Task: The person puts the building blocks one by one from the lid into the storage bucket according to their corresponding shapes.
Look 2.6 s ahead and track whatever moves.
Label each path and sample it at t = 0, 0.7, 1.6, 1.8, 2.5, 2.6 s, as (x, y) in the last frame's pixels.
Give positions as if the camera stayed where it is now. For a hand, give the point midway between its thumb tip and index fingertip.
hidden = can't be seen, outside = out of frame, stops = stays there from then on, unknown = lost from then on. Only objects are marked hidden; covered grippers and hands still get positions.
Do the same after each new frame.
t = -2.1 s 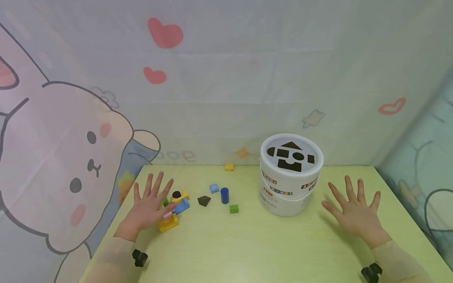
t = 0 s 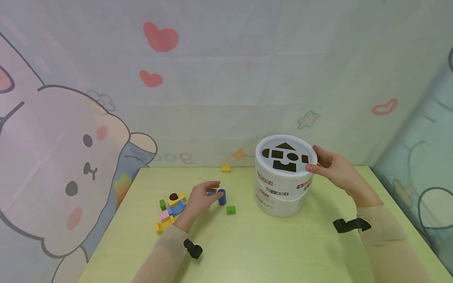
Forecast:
dark blue cylinder block: (222, 197) (222, 198) (222, 195) (225, 189) (245, 159) (251, 156)
left hand: (221, 185) (222, 190) (223, 186) (224, 181) (242, 153) (248, 151)

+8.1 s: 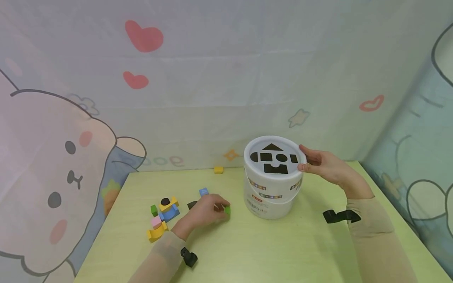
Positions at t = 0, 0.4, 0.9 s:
green square block: (227, 210) (227, 200) (226, 167)
left hand: (227, 206) (227, 196) (226, 167)

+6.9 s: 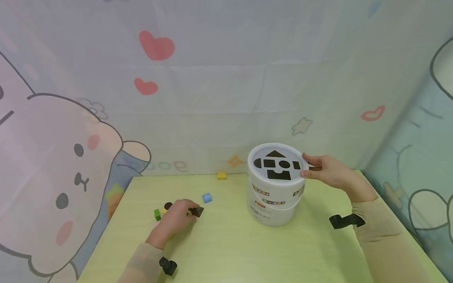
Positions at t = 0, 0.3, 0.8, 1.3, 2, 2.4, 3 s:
dark brown triangular block: (197, 211) (195, 213) (196, 215) (196, 213) (206, 204) (216, 201) (226, 181)
left hand: (199, 208) (198, 208) (198, 210) (198, 210) (211, 203) (220, 197) (225, 177)

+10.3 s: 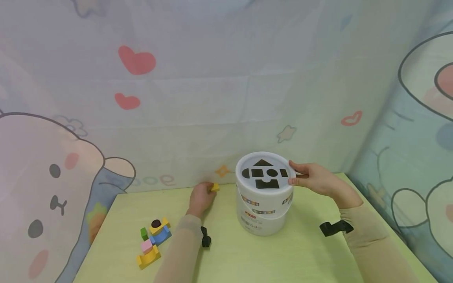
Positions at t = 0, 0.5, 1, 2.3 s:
left hand: (213, 186) (214, 185) (215, 187) (224, 181)

